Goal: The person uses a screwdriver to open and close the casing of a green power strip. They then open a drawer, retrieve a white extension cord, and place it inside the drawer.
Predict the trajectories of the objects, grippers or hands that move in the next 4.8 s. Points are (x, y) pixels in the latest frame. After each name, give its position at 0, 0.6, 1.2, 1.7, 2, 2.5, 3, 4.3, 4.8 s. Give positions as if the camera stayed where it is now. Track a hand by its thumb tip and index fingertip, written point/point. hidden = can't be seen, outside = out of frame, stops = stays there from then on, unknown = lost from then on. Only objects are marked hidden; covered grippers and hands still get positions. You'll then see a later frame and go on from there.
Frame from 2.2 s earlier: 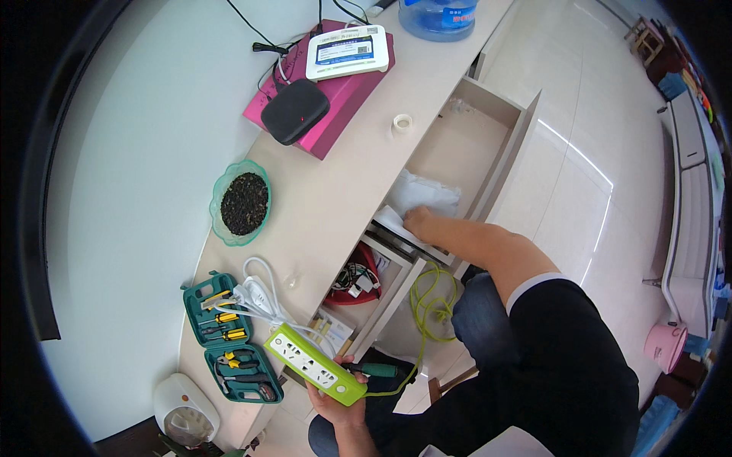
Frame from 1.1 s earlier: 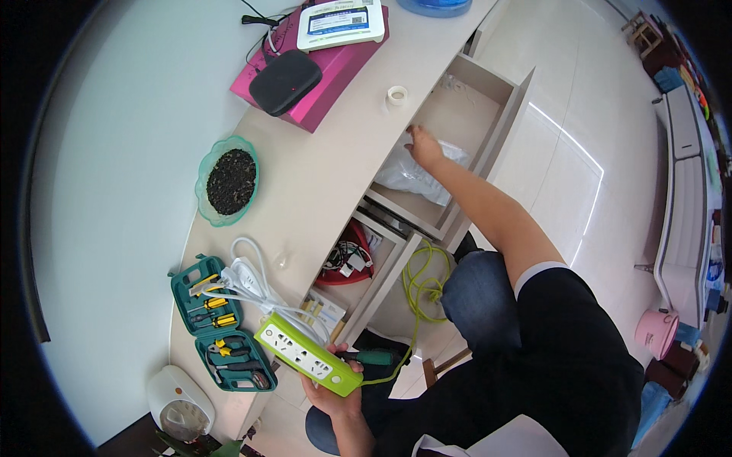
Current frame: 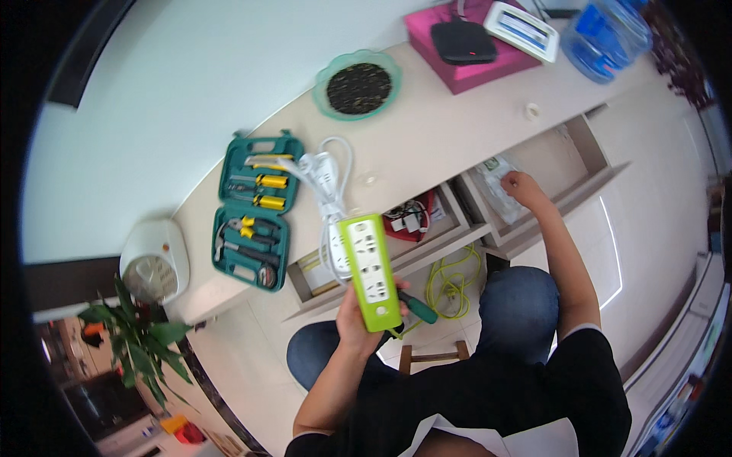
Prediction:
green power strip: (369, 272) (418, 303) (361, 336) (360, 306) (378, 286) (389, 275) (392, 268) (477, 299) (478, 302)
green-handled screwdriver: (417, 307) (440, 359) (426, 378) (427, 346) (439, 326) (444, 312) (442, 305) (465, 341) (464, 345)
white extension cord: (329, 206) (329, 206) (332, 180) (466, 211) (517, 177) (593, 163) (584, 149) (570, 163) (567, 163)
left hand: (352, 280)/(386, 269) (382, 315)/(432, 302) (340, 342)/(401, 338) (339, 313)/(390, 308) (355, 297)/(400, 282) (367, 283)/(411, 271) (371, 278)/(412, 267) (458, 298)/(474, 302) (462, 302)/(474, 304)
right hand: (501, 185)/(504, 185) (369, 226)/(369, 205) (346, 213)/(357, 172) (499, 214)/(433, 194) (559, 153)/(496, 146) (610, 153)/(580, 136) (579, 149)/(576, 129) (573, 139)/(564, 142) (572, 142)/(567, 146)

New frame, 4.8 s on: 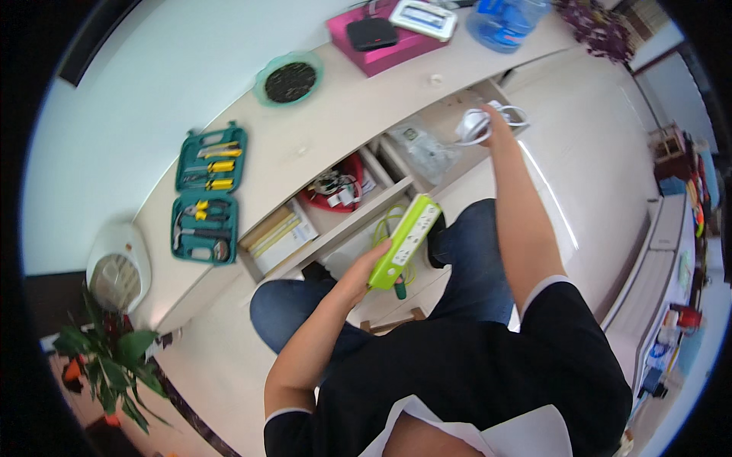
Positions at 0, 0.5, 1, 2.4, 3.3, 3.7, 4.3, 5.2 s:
green power strip: (405, 242) (424, 284) (417, 292) (420, 290) (409, 275) (398, 280) (402, 290) (371, 267)
green-handled screwdriver: (399, 287) (392, 322) (387, 325) (394, 321) (393, 317) (384, 318) (381, 322) (371, 298)
white extension cord: (480, 122) (457, 143) (402, 213) (387, 213) (320, 237) (330, 250) (332, 219) (331, 208)
beige wooden drawer: (320, 210) (320, 210) (320, 210) (320, 210) (314, 213) (318, 220) (320, 226) (320, 226)
left hand: (387, 240)/(403, 248) (405, 274)/(419, 293) (395, 282)/(408, 299) (400, 282)/(410, 297) (386, 269)/(406, 284) (372, 276)/(394, 288) (375, 282)/(396, 299) (334, 272)/(372, 282)
right hand: (481, 103)/(480, 109) (458, 121)/(437, 130) (400, 219)/(396, 211) (389, 230)/(378, 211) (360, 249)/(341, 224) (370, 260)/(351, 236) (367, 236)/(354, 211) (332, 222)/(321, 201)

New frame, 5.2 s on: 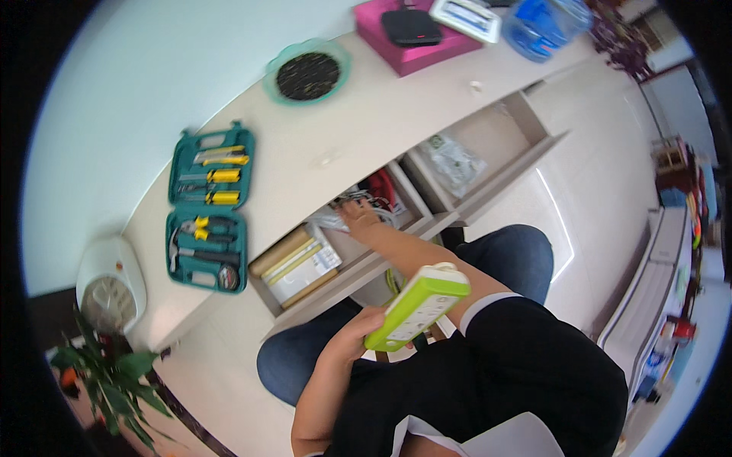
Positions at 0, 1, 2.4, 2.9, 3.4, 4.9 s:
green power strip: (419, 306) (438, 276) (439, 284) (430, 279) (388, 257) (361, 187)
green-handled screwdriver: (419, 340) (435, 316) (433, 322) (432, 317) (408, 300) (399, 230)
white extension cord: (349, 217) (372, 213) stops
small clear bag of white parts: hidden hidden (514, 110) (514, 110) (514, 110) (503, 120)
beige wooden drawer: (480, 153) (494, 150) (506, 149) (499, 146) stops
left hand: (379, 315)/(415, 318) (404, 276)/(428, 281) (413, 280)/(429, 285) (409, 277)/(423, 280) (379, 244)/(396, 254) (343, 199)/(371, 194)
right hand: (349, 232)/(337, 208) (493, 173)/(500, 170) (509, 174)/(513, 180) (501, 164)/(506, 164) (486, 139)/(486, 131) (498, 123)/(502, 124)

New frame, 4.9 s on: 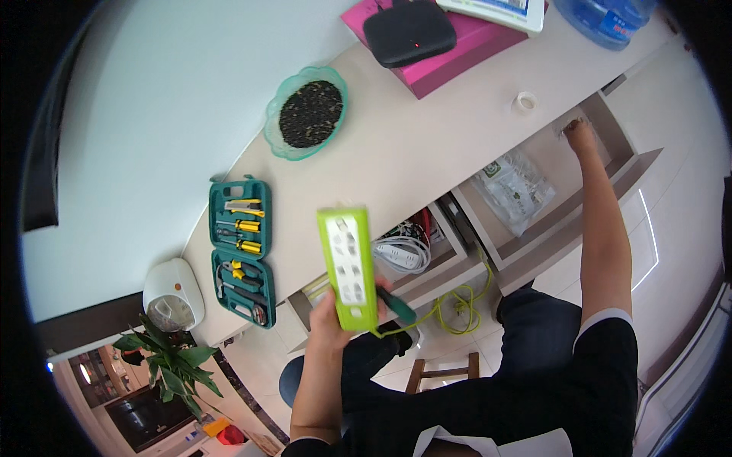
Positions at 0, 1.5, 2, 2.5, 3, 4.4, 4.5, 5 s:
green power strip: (349, 268) (285, 205) (285, 219) stops
green-handled screwdriver: (398, 306) (326, 236) (317, 250) stops
small clear bag of white parts: (568, 128) (295, 403) (307, 380) (295, 384) (294, 381) (314, 386) (319, 378) (317, 373)
left hand: (324, 287)/(369, 266) (299, 217)/(273, 211) (351, 291)/(355, 285) (340, 291)/(354, 284) (337, 290)/(351, 284) (363, 299)/(354, 290) (360, 299)/(351, 293) (332, 286)/(344, 266)
right hand: (565, 126)/(571, 127) (404, 285)/(404, 276) (380, 281)/(380, 281) (378, 278)/(380, 279) (383, 274)/(381, 272) (393, 261)/(386, 257) (390, 260)/(386, 254) (379, 294)/(375, 270)

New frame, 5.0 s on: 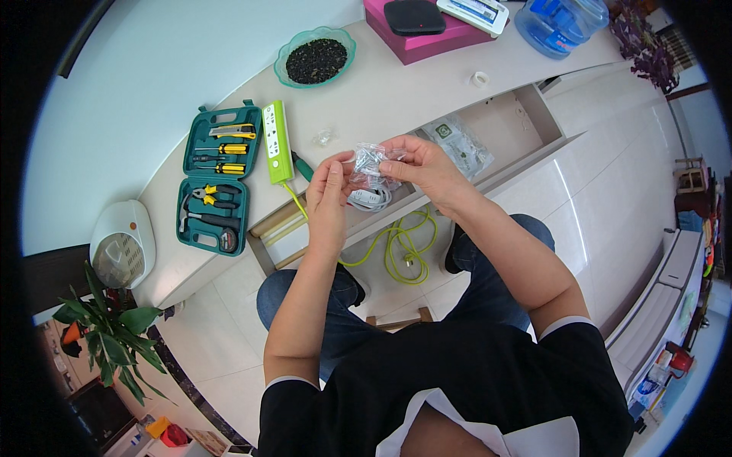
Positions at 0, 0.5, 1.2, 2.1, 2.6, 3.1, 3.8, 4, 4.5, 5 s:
small clear bag of white parts: (371, 165) (368, 168) (371, 183) (270, 152) (298, 166) (318, 177) (329, 207) (326, 206) (322, 207) (320, 209)
beige wooden drawer: (494, 135) (494, 135) (494, 135) (494, 135) (494, 135) (481, 144) stops
left hand: (340, 165)/(349, 153) (357, 173)/(365, 167) (363, 182)/(365, 175) (258, 156)/(265, 144) (282, 163)/(285, 152) (308, 174)/(311, 168) (326, 184)/(326, 200) (325, 183)/(324, 199) (321, 188)/(323, 198) (318, 185)/(320, 201)
right hand: (383, 166)/(377, 153) (378, 175)/(372, 163) (378, 189)/(375, 174) (415, 152)/(409, 147) (405, 187)/(403, 177) (501, 142)/(505, 141) (506, 107)/(510, 101) (506, 109)/(509, 101) (494, 94)/(500, 87) (492, 101)/(497, 97)

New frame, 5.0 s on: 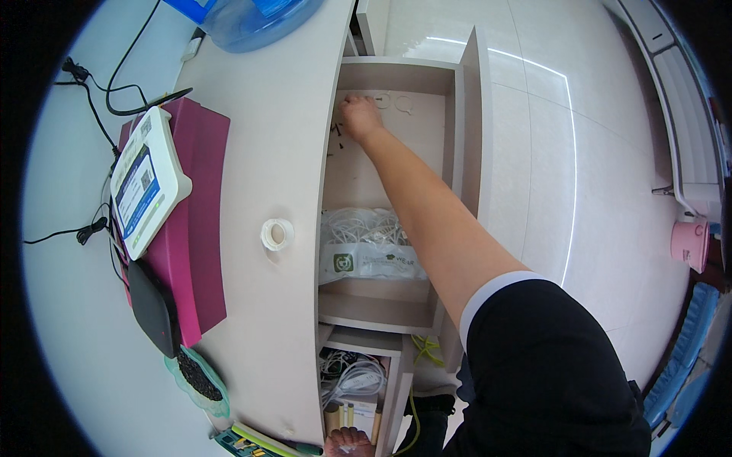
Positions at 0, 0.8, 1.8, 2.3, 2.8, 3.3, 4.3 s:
small clear bag of white parts: (347, 449) (351, 450) (350, 448) (350, 448) (352, 450) (351, 452) (358, 435)
small dark screws: (337, 130) (337, 130) (327, 137) (330, 136) (333, 136) (348, 126) (358, 106)
left hand: (325, 434)/(340, 444) (328, 438)/(342, 447) (327, 435)/(341, 445) (330, 433)/(342, 445) (333, 437)/(344, 449) (326, 438)/(342, 447) (333, 414)/(352, 429)
right hand: (346, 121)/(345, 108) (357, 131)/(356, 123) (331, 140)/(328, 132) (333, 136)/(329, 128) (337, 139)/(333, 132) (354, 112)/(355, 107) (355, 117)/(359, 111)

